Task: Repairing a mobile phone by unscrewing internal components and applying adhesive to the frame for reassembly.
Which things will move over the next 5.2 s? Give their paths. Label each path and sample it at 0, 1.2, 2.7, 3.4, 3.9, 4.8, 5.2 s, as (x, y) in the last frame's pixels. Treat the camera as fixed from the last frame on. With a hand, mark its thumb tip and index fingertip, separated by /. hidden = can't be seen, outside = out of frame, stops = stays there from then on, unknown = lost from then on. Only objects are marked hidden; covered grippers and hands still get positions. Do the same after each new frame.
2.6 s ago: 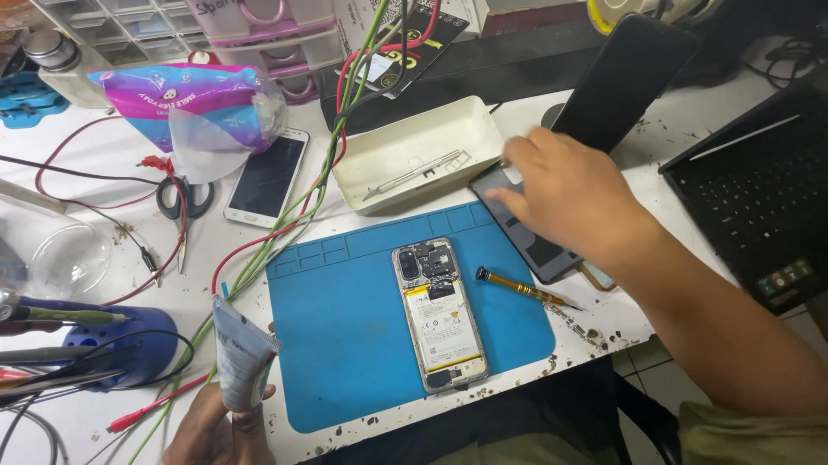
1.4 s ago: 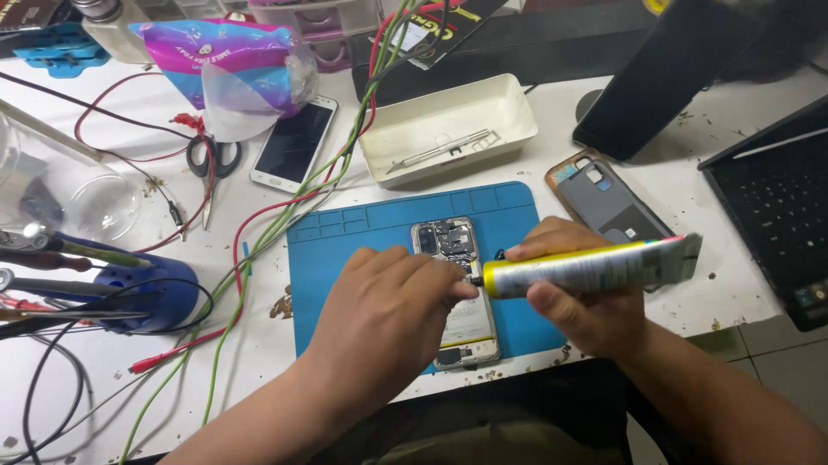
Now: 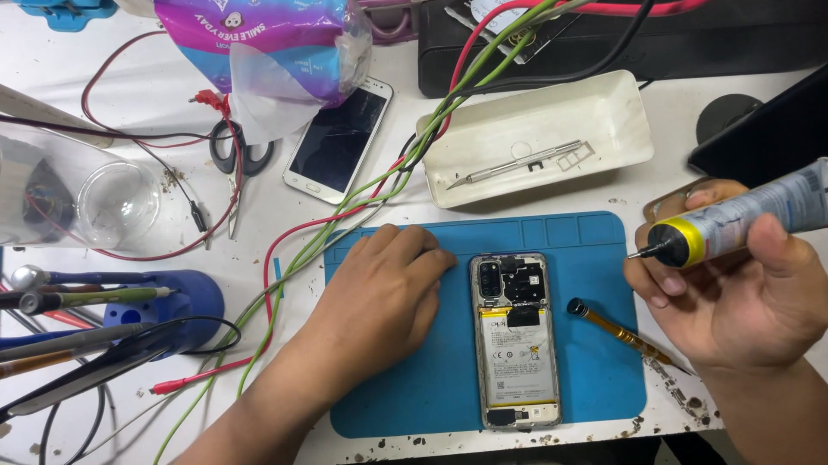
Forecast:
yellow and silver glue tube: (744, 220) outside outside (711, 390) outside (775, 430) (774, 432)
dark grey phone back cover: (723, 266) (723, 266) (608, 326) (542, 355) (534, 396) (559, 424) (562, 428)
left hand: (429, 285)/(450, 263) (486, 301)/(483, 290) (718, 451)/(678, 331) (572, 373)/(598, 304) (511, 321)/(602, 341) (529, 396)/(613, 440) (546, 412)/(613, 441)
right hand: (759, 226)/(693, 210) outside (727, 364)/outside (615, 389)/(697, 347) (761, 451)/(788, 392) (692, 410)/(689, 350) (689, 408)/(682, 350)

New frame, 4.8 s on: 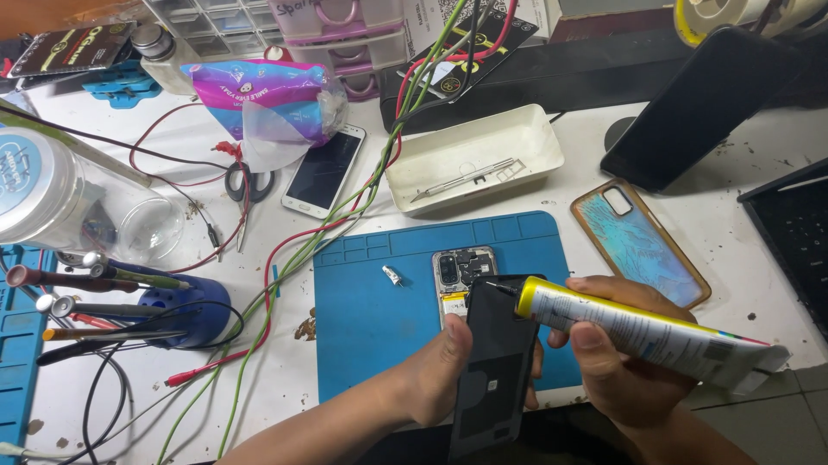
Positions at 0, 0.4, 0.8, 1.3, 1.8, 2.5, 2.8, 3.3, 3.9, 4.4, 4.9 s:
yellow and silver glue tube: (640, 332) (636, 330) (644, 333) (652, 341) (661, 340) (673, 336) (675, 336) (647, 304) (690, 296) (629, 365) (553, 375)
dark grey phone back cover: (497, 366) (498, 367) (498, 368) (501, 362) (501, 362) (502, 362) (503, 362) (488, 354) (338, 265) (356, 266) (351, 253)
left hand: (449, 314)/(536, 369) (458, 320)/(537, 370) (460, 321)/(535, 369) (467, 333)/(535, 371) (471, 333)/(540, 352) (477, 332)/(546, 308) (477, 332)/(548, 308) (442, 307)/(539, 301) (255, 242)/(399, 206) (287, 233)/(397, 220) (273, 240)/(382, 210)
right hand: (580, 325)/(582, 287) (574, 320)/(574, 286) (581, 322)/(582, 292) (585, 332)/(583, 295) (594, 324)/(587, 293) (606, 319)/(604, 299) (609, 319)/(606, 299) (628, 318)/(599, 277) (682, 304)/(649, 279) (592, 384)/(580, 352) (502, 391)/(498, 361)

